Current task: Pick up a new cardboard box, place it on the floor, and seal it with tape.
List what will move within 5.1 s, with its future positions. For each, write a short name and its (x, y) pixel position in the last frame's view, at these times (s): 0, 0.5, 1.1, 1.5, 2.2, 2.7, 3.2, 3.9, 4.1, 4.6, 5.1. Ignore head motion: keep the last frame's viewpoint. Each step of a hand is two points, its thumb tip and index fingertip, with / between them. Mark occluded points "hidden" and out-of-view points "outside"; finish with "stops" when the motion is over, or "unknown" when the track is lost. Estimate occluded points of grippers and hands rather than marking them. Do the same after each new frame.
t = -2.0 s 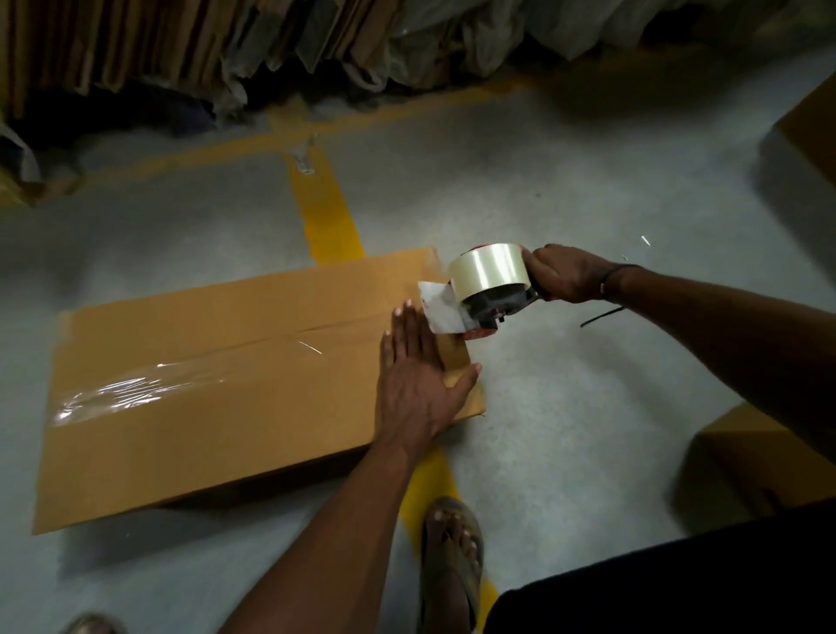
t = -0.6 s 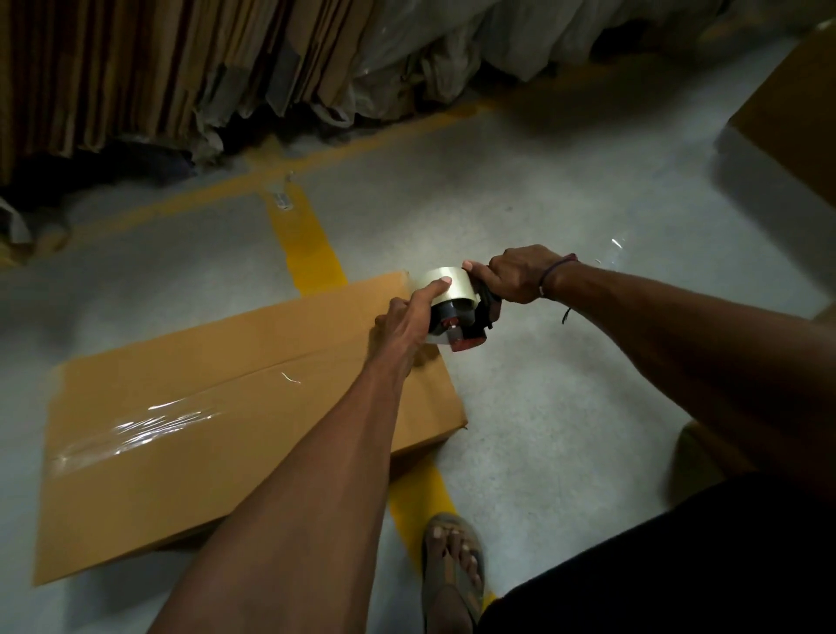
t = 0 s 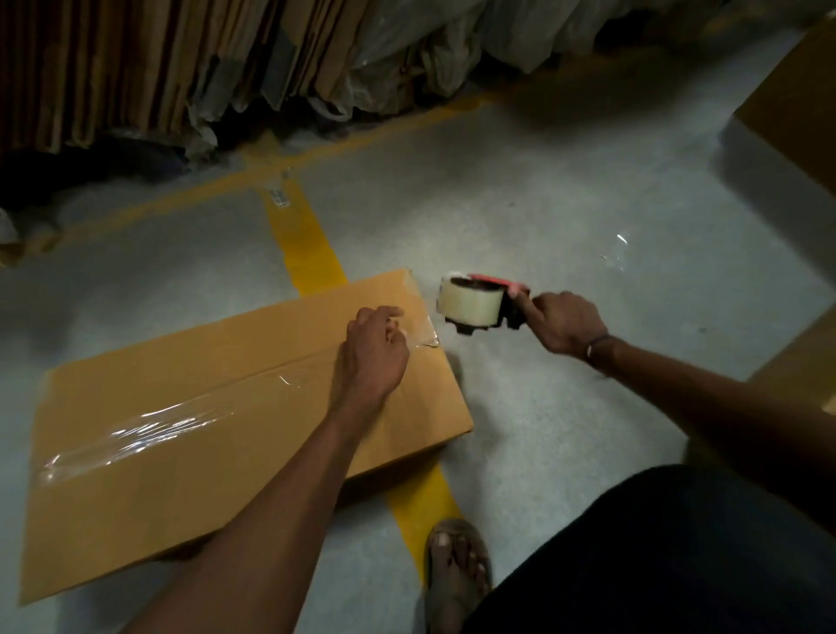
brown cardboard box: (242, 425) (242, 425) (242, 425) (242, 425) (242, 425) (242, 425) (242, 425) (242, 425) (242, 425) (215, 447) (181, 407)
red tape dispenser with clear tape roll: (483, 303) (501, 347) (497, 374) stops
left hand: (401, 330)/(402, 314) (416, 379)/(390, 336) (417, 380)/(391, 337) (406, 388)/(375, 344) (290, 423)/(265, 373) (182, 471)/(141, 423) (157, 481)/(127, 426) (140, 483)/(114, 445) (190, 484)/(133, 471) (271, 485)/(171, 526) (160, 472)/(96, 456)
right hand: (514, 293)/(539, 324) (510, 391)/(519, 390) (477, 372)/(500, 358) (389, 336)/(415, 332) (293, 417)/(290, 374) (300, 424)/(300, 369) (243, 446)/(230, 395) (388, 378)/(424, 329) (386, 375)/(429, 341) (364, 406)/(416, 389) (287, 475)/(333, 486)

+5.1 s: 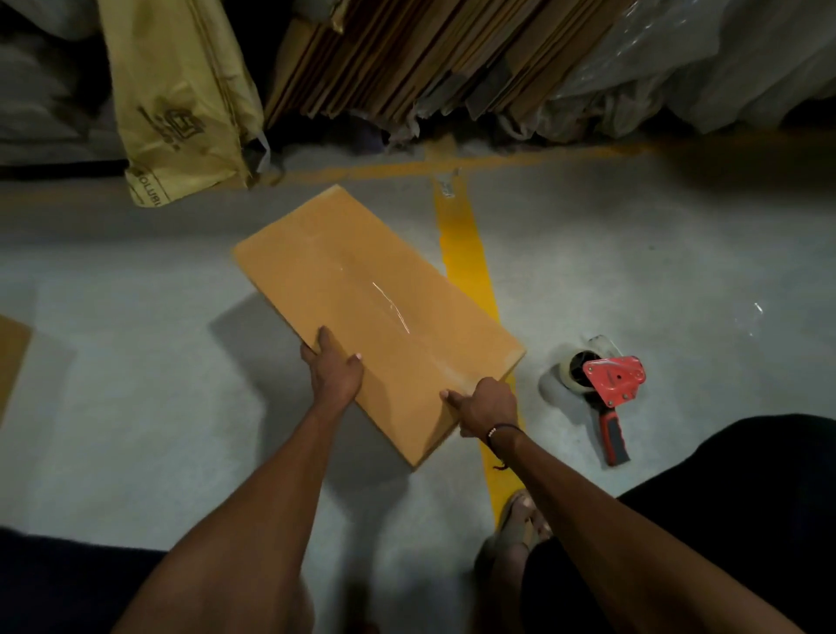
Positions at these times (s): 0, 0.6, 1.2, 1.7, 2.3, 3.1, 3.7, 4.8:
brown cardboard box: (379, 316) (377, 303) (422, 287) stops
red tape dispenser with clear tape roll: (606, 384) (606, 384) (604, 377) (604, 374) (586, 280) (554, 448) (527, 434) (501, 370)
left hand: (356, 356)/(318, 330) (395, 387)/(332, 379) (475, 365)/(461, 326) (494, 381)/(485, 346) (455, 329)/(451, 327) (429, 538)/(461, 509) (423, 491)/(432, 505) (337, 405)/(341, 425)
right hand: (439, 391)/(472, 411) (481, 362)/(504, 350) (616, 369)/(625, 396) (616, 376)/(602, 407) (665, 275)/(597, 336) (696, 437)/(595, 556) (619, 417)/(556, 494) (527, 392)/(531, 353)

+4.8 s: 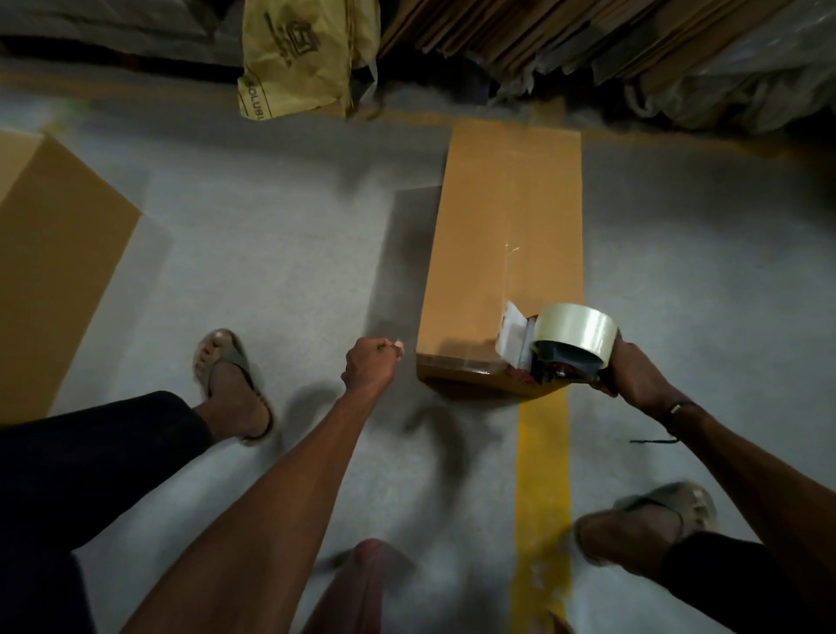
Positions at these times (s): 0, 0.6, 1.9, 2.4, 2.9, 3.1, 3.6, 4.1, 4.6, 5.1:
red tape dispenser with clear tape roll: (564, 350) (553, 356) (619, 368) (624, 371) (645, 377) (621, 379) (609, 391) (629, 388) stops
left hand: (400, 342)/(401, 361) (392, 346)/(395, 342) (657, 326)/(558, 337) (650, 332)/(595, 354) (581, 357)/(569, 350) (581, 363)/(567, 352) (579, 363)/(566, 352) (579, 361)/(565, 350) (571, 355)/(565, 353) (521, 369)/(516, 359)
right hand: (590, 377)/(603, 340) (598, 334)/(590, 362) (662, 350)/(662, 325) (664, 346)/(668, 387) (658, 391)/(642, 423) (617, 404)/(615, 424) (616, 420)/(632, 422) (579, 334)/(570, 335) (606, 309)/(600, 310) (541, 364)/(541, 349)

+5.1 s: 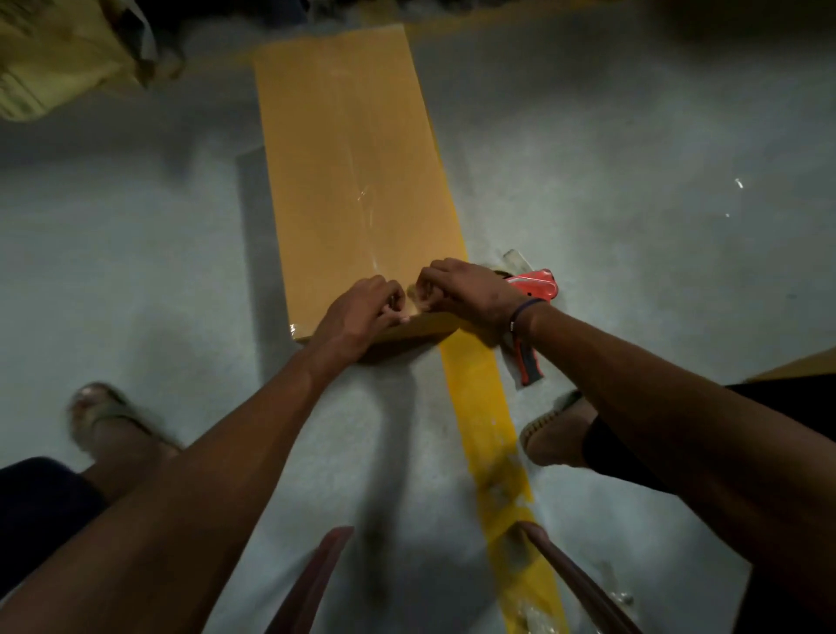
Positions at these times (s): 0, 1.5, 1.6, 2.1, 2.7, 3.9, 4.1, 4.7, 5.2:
brown cardboard box: (359, 183) (359, 183) (359, 183) (359, 183) (359, 183) (359, 183) (359, 183) (361, 196) (301, 254)
left hand: (407, 317)/(399, 309) (306, 347)/(301, 320) (304, 350)/(297, 319) (293, 345)/(298, 327) (282, 349)/(295, 318) (329, 327)/(296, 317) (312, 328)/(291, 319) (302, 198)/(272, 198) (285, 304)/(280, 323)
right hand: (426, 304)/(424, 288) (438, 302)/(433, 295) (434, 304)/(430, 294) (442, 307)/(443, 308) (446, 312)/(438, 308) (401, 308)/(459, 278) (405, 265)/(467, 234) (405, 181)/(436, 156) (307, 207)/(320, 163)

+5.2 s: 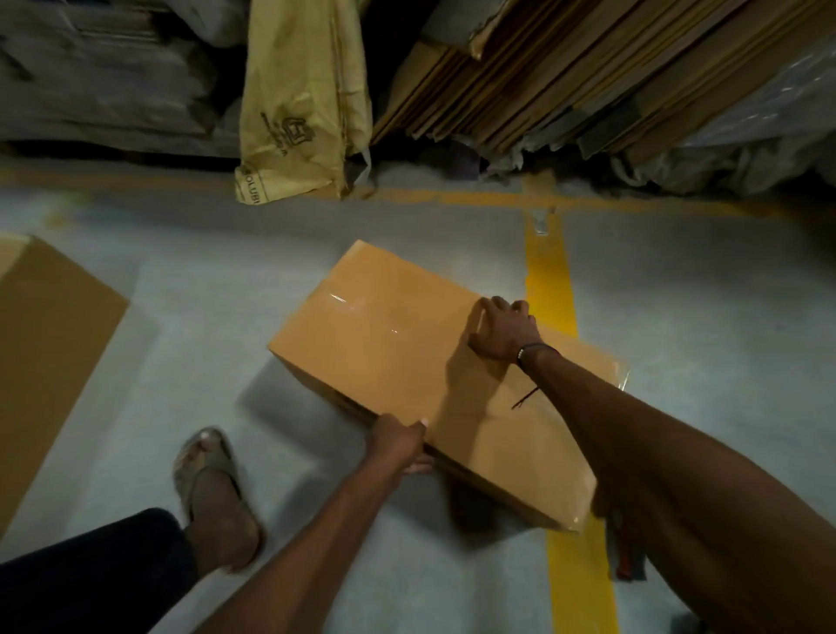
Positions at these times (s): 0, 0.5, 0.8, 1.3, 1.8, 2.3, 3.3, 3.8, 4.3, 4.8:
brown cardboard box: (451, 376) (457, 378) (455, 341) (491, 379) (517, 375) (521, 357) stops
red tape dispenser with clear tape roll: (624, 536) (624, 536) (624, 536) (624, 536) (624, 536) (675, 489) (783, 468) outside outside outside
left hand: (426, 421)/(413, 437) (325, 337)/(294, 313) (339, 370)/(290, 367) (456, 483)/(425, 515) (433, 492)/(403, 448) (519, 467)/(512, 425) (528, 473)/(524, 453) outside outside (514, 592)/(537, 589)
right hand: (468, 336)/(487, 301) (424, 459)/(417, 364) (487, 394)/(435, 345) (479, 453)/(563, 463) (543, 485)/(582, 453) (672, 473)/(681, 499) (828, 461)/(733, 513) outside outside outside

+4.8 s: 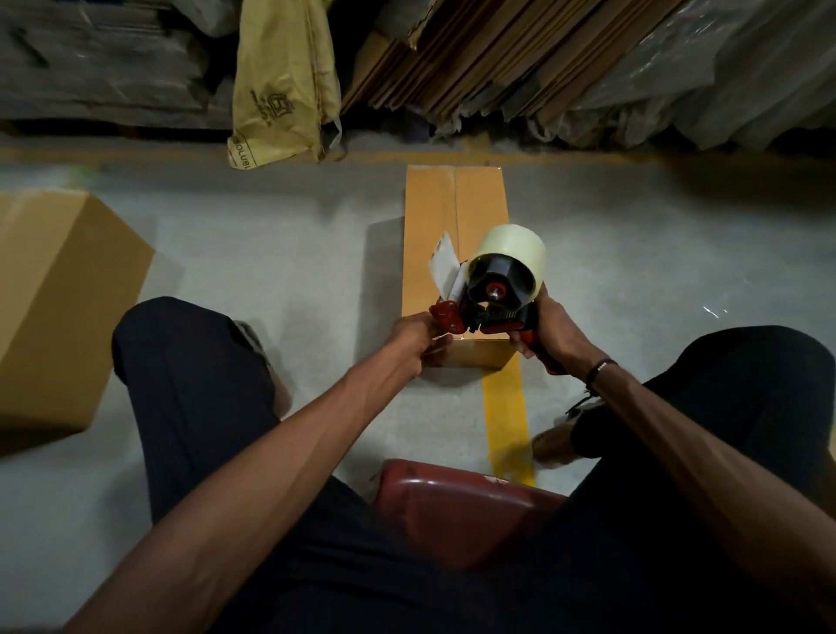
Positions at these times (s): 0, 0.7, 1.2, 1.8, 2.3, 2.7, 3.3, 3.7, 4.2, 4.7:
red tape dispenser with clear tape roll: (494, 290) (466, 324) (461, 329) (458, 333) (463, 330) (514, 330) (524, 331) (541, 332) (545, 330) (568, 320)
left hand: (437, 322)/(447, 319) (394, 331)/(389, 339) (389, 329)/(392, 338) (383, 330)/(387, 334) (411, 332)/(401, 330) (439, 325)/(433, 319) (479, 338)/(485, 330) (525, 292)/(498, 325) (565, 294)/(539, 313) (547, 296)/(515, 327)
right hand: (537, 274)/(512, 339) (500, 301)/(506, 337) (489, 300)/(499, 333) (483, 304)/(494, 339) (496, 301)/(499, 315) (543, 300)/(552, 336) (560, 301)/(564, 332) (572, 305)/(583, 335) (570, 299)/(580, 331) (593, 322)/(593, 353)

